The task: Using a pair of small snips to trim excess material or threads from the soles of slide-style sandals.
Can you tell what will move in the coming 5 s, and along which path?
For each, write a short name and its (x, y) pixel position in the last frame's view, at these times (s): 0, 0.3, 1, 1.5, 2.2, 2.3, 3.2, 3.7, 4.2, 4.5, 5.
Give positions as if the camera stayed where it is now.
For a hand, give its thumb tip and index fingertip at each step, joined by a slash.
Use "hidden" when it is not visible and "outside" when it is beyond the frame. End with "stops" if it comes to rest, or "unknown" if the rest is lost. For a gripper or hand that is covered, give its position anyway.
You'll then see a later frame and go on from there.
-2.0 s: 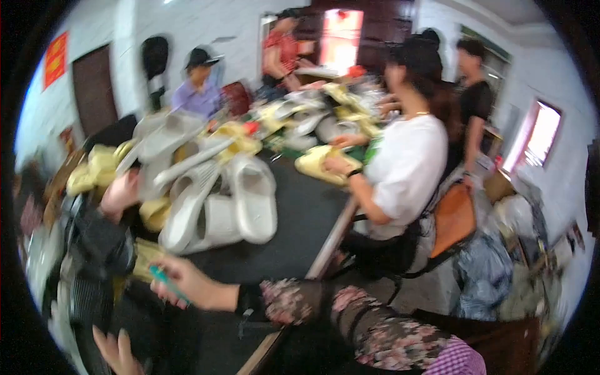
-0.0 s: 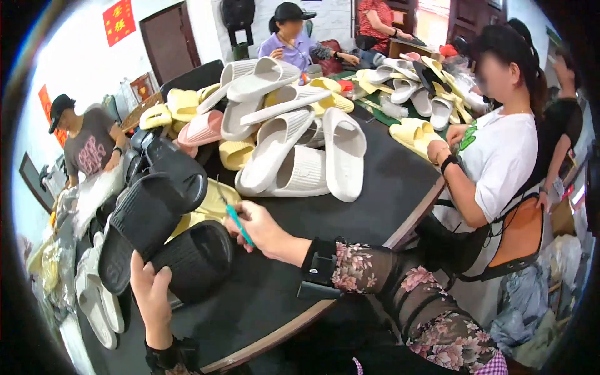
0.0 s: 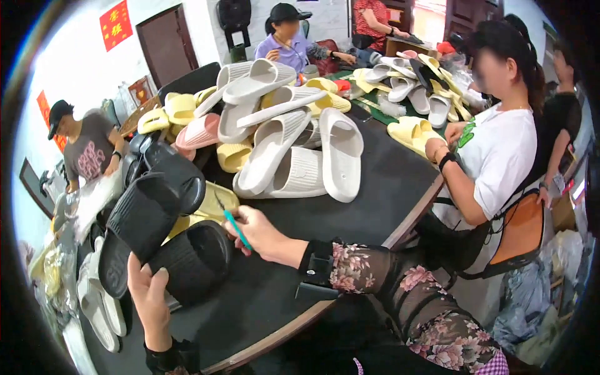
teal-handled snips: (232, 222) hidden hidden hidden (241, 239) (239, 237) (236, 244) (234, 246) (236, 247) (234, 235) (242, 212)
pair of black slide sandals: (164, 244) (187, 192) (312, 151) stops
pair of off-white slide sandals: hidden hidden hidden hidden hidden hidden (83, 269) (84, 261) (85, 268) (81, 222) (171, 282)
left hand: (163, 276)/(147, 239) (169, 221)/(160, 171) (328, 155)/(299, 130) (297, 181)/(258, 95) (177, 243)/(147, 201) (159, 254)/(132, 221) (99, 284)/(84, 275) (79, 278)/(75, 275) (80, 254)/(79, 261) (68, 231)/(70, 229) (179, 314)/(176, 306)
right hand: (224, 221)/(224, 219) (220, 219)/(217, 228) (220, 219)/(217, 225) (243, 263)/(246, 272) (230, 236)/(232, 244) (226, 239)/(229, 241) (230, 249)/(229, 246) (230, 251)/(228, 248) (231, 253)/(229, 248) (228, 239)/(226, 233) (232, 214)/(229, 204)

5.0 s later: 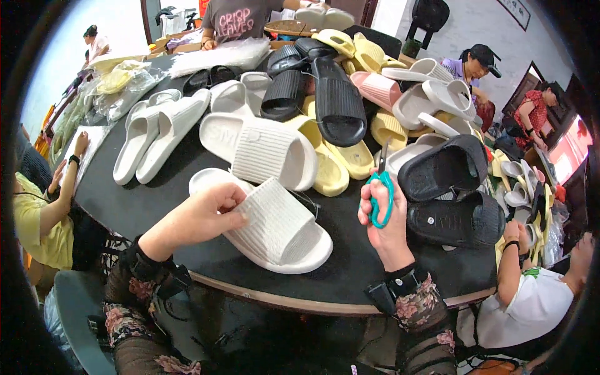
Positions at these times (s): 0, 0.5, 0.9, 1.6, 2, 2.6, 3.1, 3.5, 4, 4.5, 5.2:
teal-handled snips: (381, 188) (369, 193) (381, 188) (400, 189) (376, 191) (360, 197) (360, 197) (360, 197) (361, 196) (369, 195) (379, 191)
pair of off-white slide sandals: (261, 186) (261, 193) (287, 201) (291, 171) (279, 146) (283, 152) (284, 153) (283, 152) (283, 153) (284, 152) (280, 157)
left hand: (242, 219)/(243, 209) (244, 169)/(245, 172) (271, 175)/(275, 177) (278, 173)/(273, 151) (279, 153)/(268, 127) (279, 172)/(273, 139) (279, 176)/(276, 143) (280, 173)/(276, 138) (281, 173)/(277, 140) (278, 171)/(273, 137) (259, 156)/(259, 130)
right hand: (375, 182)/(373, 171) (362, 186)/(360, 178) (373, 183)/(370, 171) (392, 184)/(393, 165) (368, 190)/(363, 173) (362, 196)/(343, 186) unknown

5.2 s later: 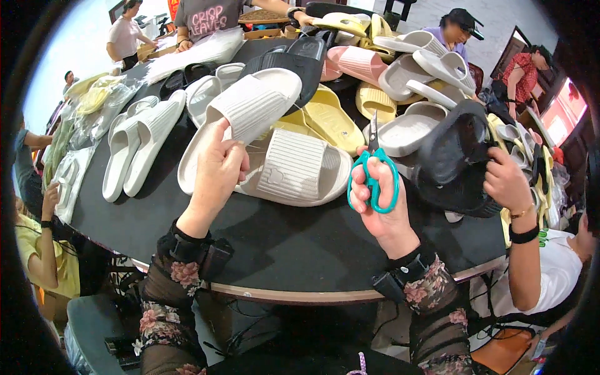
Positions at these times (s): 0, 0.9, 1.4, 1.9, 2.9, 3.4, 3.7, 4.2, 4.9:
teal-handled snips: (373, 167) (379, 164) (379, 164) (372, 164) (367, 167) (363, 171) (367, 171) (349, 164) (356, 164)
pair of off-white slide sandals: (264, 145) (265, 136) (263, 138) (261, 142) (261, 142) (261, 142) (261, 142) (288, 140) (283, 134)
left hand: (240, 148)/(237, 120) (225, 134)/(233, 122) (214, 122)/(217, 126) (228, 177)/(222, 169) (154, 288)/(155, 288) (125, 279)/(120, 271) (170, 185)/(167, 161) (297, 136)/(301, 120) (286, 145)/(286, 120)
right hand: (372, 160)/(359, 154) (378, 156)/(368, 149) (378, 156)/(368, 150) (372, 156)/(361, 152) (369, 152)/(353, 148) (362, 161)/(351, 156) (359, 169)/(355, 159) (346, 157)/(337, 149) (351, 159)/(342, 146)

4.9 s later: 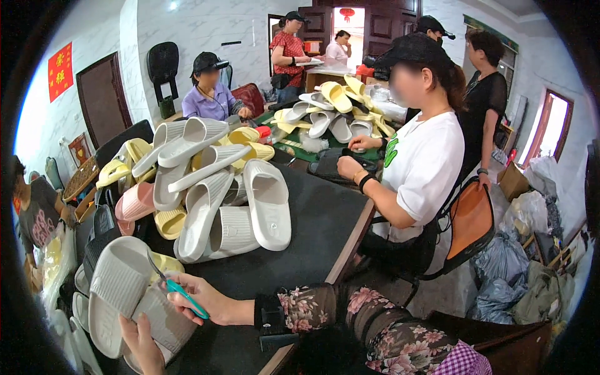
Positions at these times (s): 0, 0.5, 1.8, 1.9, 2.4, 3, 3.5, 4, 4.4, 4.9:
teal-handled snips: (180, 292) (176, 306) (185, 298) (185, 298) (183, 296) (176, 285) (179, 277) (177, 288) (185, 306) (190, 310)
pair of off-white slide sandals: (139, 305) (115, 306) (126, 304) (127, 304) (131, 302) (142, 309) (136, 293) (112, 291) (126, 263) (229, 176)
left hand: (141, 316)/(128, 298) (124, 319)/(118, 316) (136, 315)/(128, 303) (138, 315)/(129, 302) (143, 319)/(131, 301) (136, 317)/(125, 307) (118, 311)/(112, 300) (109, 313)/(103, 304) (118, 293)/(110, 280) (227, 175)/(222, 164)
right hand: (170, 295)/(164, 287) (168, 314)/(159, 292) (180, 309)/(172, 283) (181, 309)/(172, 283) (178, 307)/(172, 285) (170, 292)/(168, 276) (171, 275)/(170, 264) (171, 289)/(170, 282) (171, 300)/(175, 305) (173, 287)/(169, 294)

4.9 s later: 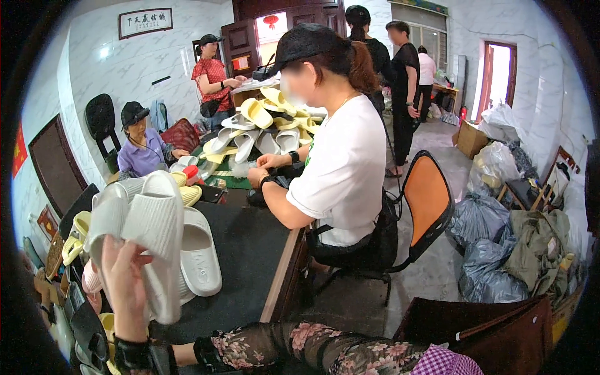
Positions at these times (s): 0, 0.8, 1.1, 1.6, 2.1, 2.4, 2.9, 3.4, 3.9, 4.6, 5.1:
teal-handled snips: (159, 365) (166, 370) (161, 368) (157, 362) (154, 356) (152, 349) (151, 335) (148, 342) (145, 339) (146, 335) (147, 340)
pair of off-white slide sandals: (137, 242) (160, 285) stops
pair of yellow slide sandals: (109, 333) (109, 333) (109, 333) (109, 333) (109, 333) (109, 333) (109, 333) (115, 351) (118, 309) stops
left hand: (131, 244)/(127, 233) (134, 306)/(123, 279) unknown
right hand: (144, 346)/(145, 353) (158, 374)/(158, 373) outside/(157, 372) outside/(157, 373) (153, 366)/(156, 363) (148, 355)/(151, 354) (143, 339)/(144, 335) (141, 347)/(140, 340) (140, 347)/(134, 332) (140, 342)/(137, 329) (141, 345)/(137, 335)

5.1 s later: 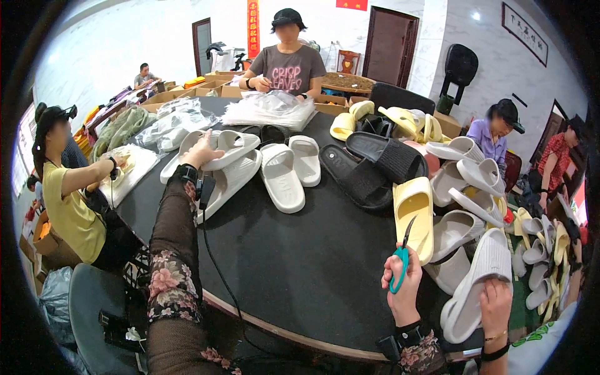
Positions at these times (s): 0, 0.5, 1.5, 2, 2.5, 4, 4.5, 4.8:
teal-handled snips: (401, 260) (400, 259) (396, 257) (396, 260) (395, 259) (359, 274) (365, 271) (375, 267)
pair of light grey slide sandals: (210, 152) (273, 158) (295, 166) (301, 196) (308, 247) (323, 211) (329, 216) (332, 218)
left hand: (221, 154)/(209, 129) (267, 164)/(264, 147) (300, 155)/(299, 153) (295, 187)/(311, 184) (297, 233)/(297, 217) (321, 224)/(318, 201) (324, 230)/(327, 207) (327, 232)/(329, 216)
right hand: (396, 255)/(398, 245) (392, 255)/(397, 244) (390, 254)/(392, 243) (390, 258)/(393, 244) (388, 258)/(391, 244) (352, 279)/(363, 258) (357, 276)/(368, 257) (365, 267)/(379, 250)

